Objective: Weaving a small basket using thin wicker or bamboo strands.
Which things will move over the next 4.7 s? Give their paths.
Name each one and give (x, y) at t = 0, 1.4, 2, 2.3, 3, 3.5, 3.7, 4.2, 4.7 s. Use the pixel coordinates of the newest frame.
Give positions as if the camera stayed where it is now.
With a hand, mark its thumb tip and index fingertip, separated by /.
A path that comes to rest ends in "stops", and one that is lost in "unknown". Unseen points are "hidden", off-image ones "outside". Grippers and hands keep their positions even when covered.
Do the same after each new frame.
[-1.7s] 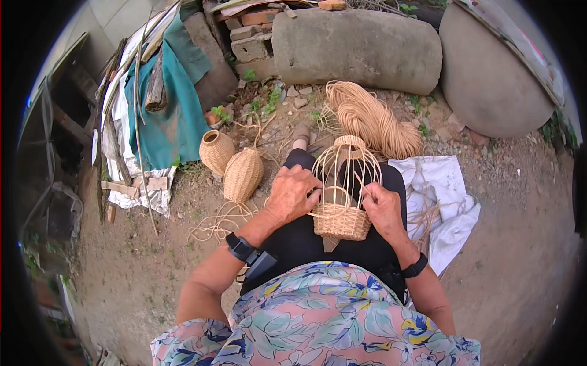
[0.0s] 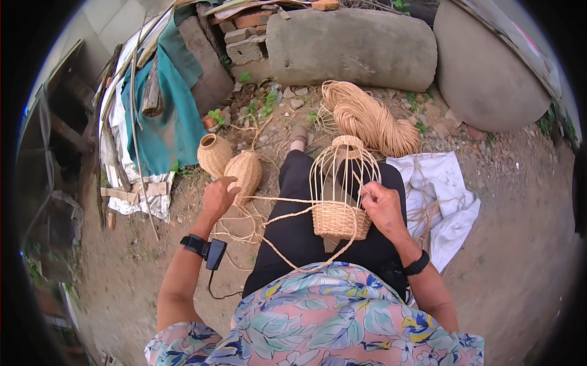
partly woven wicker basket with open ribs: (343, 192) (346, 189) (353, 188) (344, 189) (351, 185) (346, 175) (349, 176) (357, 175) (345, 178)
long thin wicker weaving strand: (257, 203) (249, 204) (249, 241) (249, 216) (256, 228) (277, 229) (267, 226) (274, 235) (260, 223)
left hand: (238, 191)/(235, 185) (193, 209)/(192, 210) (171, 243)/(171, 246) (297, 206)/(298, 201) (191, 213)/(190, 210) (328, 194)/(333, 191) (338, 180)/(341, 170) (319, 181)/(320, 176) (317, 178)/(322, 173)
right hand: (367, 195)/(363, 194) (376, 195)/(370, 194) (382, 197)/(378, 193) (374, 171)/(382, 147) (374, 168)/(380, 143) (376, 165)/(379, 144) (377, 166)/(381, 146) (387, 162)/(390, 146) (376, 162)/(380, 148)

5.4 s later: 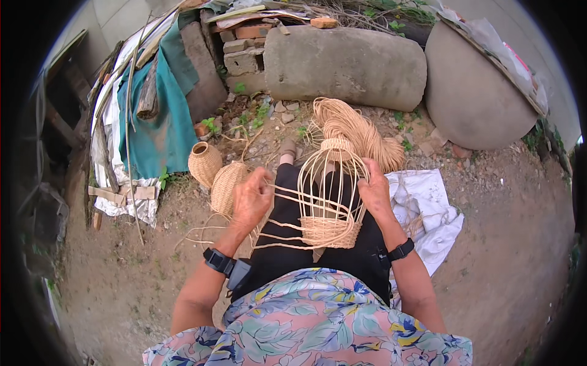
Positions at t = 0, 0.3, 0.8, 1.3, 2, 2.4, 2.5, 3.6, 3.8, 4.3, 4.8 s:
partly woven wicker basket with open ribs: (334, 196) (331, 194) (332, 196) (332, 195) (329, 193) (334, 197) (336, 198) (347, 199) (350, 199) (342, 200) (339, 200)
long thin wicker weaving strand: (266, 220) (233, 212) (251, 244) (226, 229) (223, 226) (239, 235) (239, 235) (251, 226) (250, 214) (255, 209) (271, 205)
left hand: (258, 189)/(263, 179) (163, 198)/(163, 193) (300, 221)/(290, 221) (157, 220)/(149, 211) (153, 228)/(152, 233) (181, 214)/(182, 206) (192, 203)/(195, 198) (263, 228)/(265, 233) (227, 208)/(228, 209) (319, 198)/(317, 197) (322, 198)/(324, 192)
right hand: (361, 180)/(364, 159) (361, 179)/(364, 159) (361, 181)/(364, 160) (363, 181)/(367, 162) (359, 177)/(364, 159) (362, 182)/(365, 164) (365, 184)/(368, 165) (376, 185)/(381, 167) (379, 186)/(385, 169) (369, 186)/(374, 169) (349, 178)/(361, 154)

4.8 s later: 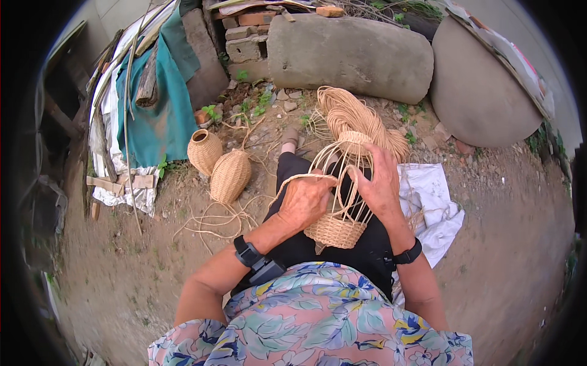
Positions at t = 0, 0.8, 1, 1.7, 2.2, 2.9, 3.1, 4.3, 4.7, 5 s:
long thin wicker weaving strand: (275, 195) (247, 215) (247, 213) (259, 194) (260, 194) (248, 213) (266, 229) (261, 187) (236, 215) (225, 239)
left hand: (327, 190)/(330, 184) (211, 202)/(217, 203) (216, 203)/(222, 202) (319, 194)/(321, 197) (313, 198)/(318, 197) (197, 224)/(193, 210) (277, 206)/(282, 201) (319, 211)/(321, 210) (160, 223)/(159, 223) (148, 262)/(152, 263)
right hand: (356, 170)/(370, 146) (365, 170)/(365, 148) (364, 171)/(366, 149) (368, 174)/(370, 150) (370, 175)/(372, 152) (374, 177)/(374, 152) (374, 175)/(373, 151) (372, 177)/(375, 153) (374, 178)/(377, 153) (378, 179)/(381, 155)

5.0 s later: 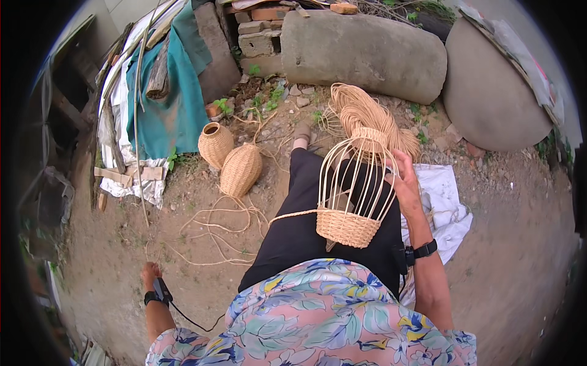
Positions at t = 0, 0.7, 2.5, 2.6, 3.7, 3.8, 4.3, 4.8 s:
partly woven wicker basket with open ribs: (357, 189) (361, 191) (353, 191) (353, 191) (354, 191) (356, 190) (355, 190) (368, 171)
long thin wicker weaving strand: (240, 231) (280, 190) (304, 162) (304, 162) (300, 159) (303, 157) (304, 156) (277, 179)
left hand: (162, 250)/(166, 251) (335, 198)/(333, 194) (346, 198)/(356, 188) (343, 195)/(353, 185) (337, 190)/(336, 188) (340, 191)/(339, 190) (337, 196)/(348, 188) (219, 169)/(218, 164)
right hand: (395, 178)/(399, 154) (392, 181)/(396, 158) (368, 185)/(386, 153) (370, 186)/(387, 153) (381, 190)/(392, 160) (382, 189)/(390, 160) (375, 183)/(389, 155) (388, 174)/(407, 148)

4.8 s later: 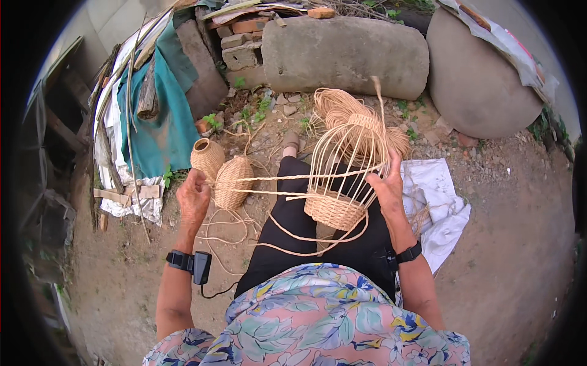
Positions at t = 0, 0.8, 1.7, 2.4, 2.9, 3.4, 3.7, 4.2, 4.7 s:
partly woven wicker basket with open ribs: (347, 174) (376, 145) (397, 164) (373, 160) (352, 173) (338, 178) (331, 185) (327, 190) (328, 193)
long thin wicker weaving strand: (259, 191) (314, 212) (277, 180) (234, 175) (251, 208) (290, 201) (286, 202) (280, 213) (248, 215)
left hand: (201, 187)/(200, 182) (321, 190)/(317, 177) (179, 153)/(175, 133) (137, 178)/(140, 184) (178, 182)/(179, 171) (299, 202)/(295, 204) (297, 205)/(294, 201) (286, 214)/(288, 208) (318, 212)/(320, 210)
right hand: (366, 175)/(383, 146) (407, 143)/(428, 124) (422, 156)/(427, 143) (411, 160)/(413, 145) (352, 154)/(379, 134) (349, 164)/(372, 143) (348, 170)/(362, 148) (348, 182)/(357, 159) (357, 177)/(359, 164)

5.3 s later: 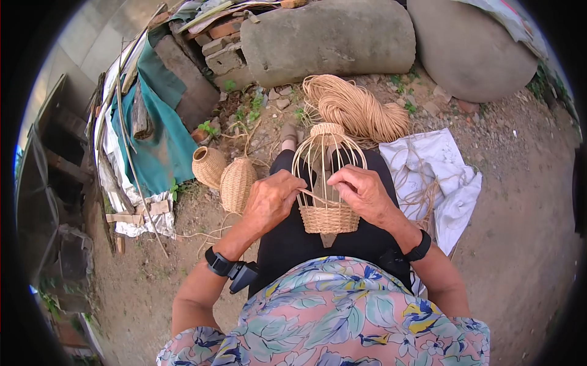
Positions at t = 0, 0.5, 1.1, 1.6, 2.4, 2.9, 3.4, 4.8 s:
partly woven wicker basket with open ribs: (329, 181) (329, 180) (330, 183) (330, 183) (330, 183) (329, 187) (326, 189) (322, 191)
long thin wicker weaving strand: (303, 190) (283, 174) (276, 183) (269, 183) (273, 184) (274, 191) (274, 189) hidden
left hand: (299, 193)/(302, 188) (297, 195)/(299, 182) (326, 194)/(331, 190) (318, 174)/(331, 154) (319, 197)/(336, 172) (321, 206)/(319, 205) (317, 201)/(316, 198) (300, 210)/(291, 220)
right hand: (339, 185)/(334, 180) (332, 190)/(335, 190) (339, 201)/(340, 197) (338, 204)/(339, 204) (342, 175)/(347, 169) (350, 180)/(357, 179) (358, 206)/(354, 202) (366, 233)/(373, 230)

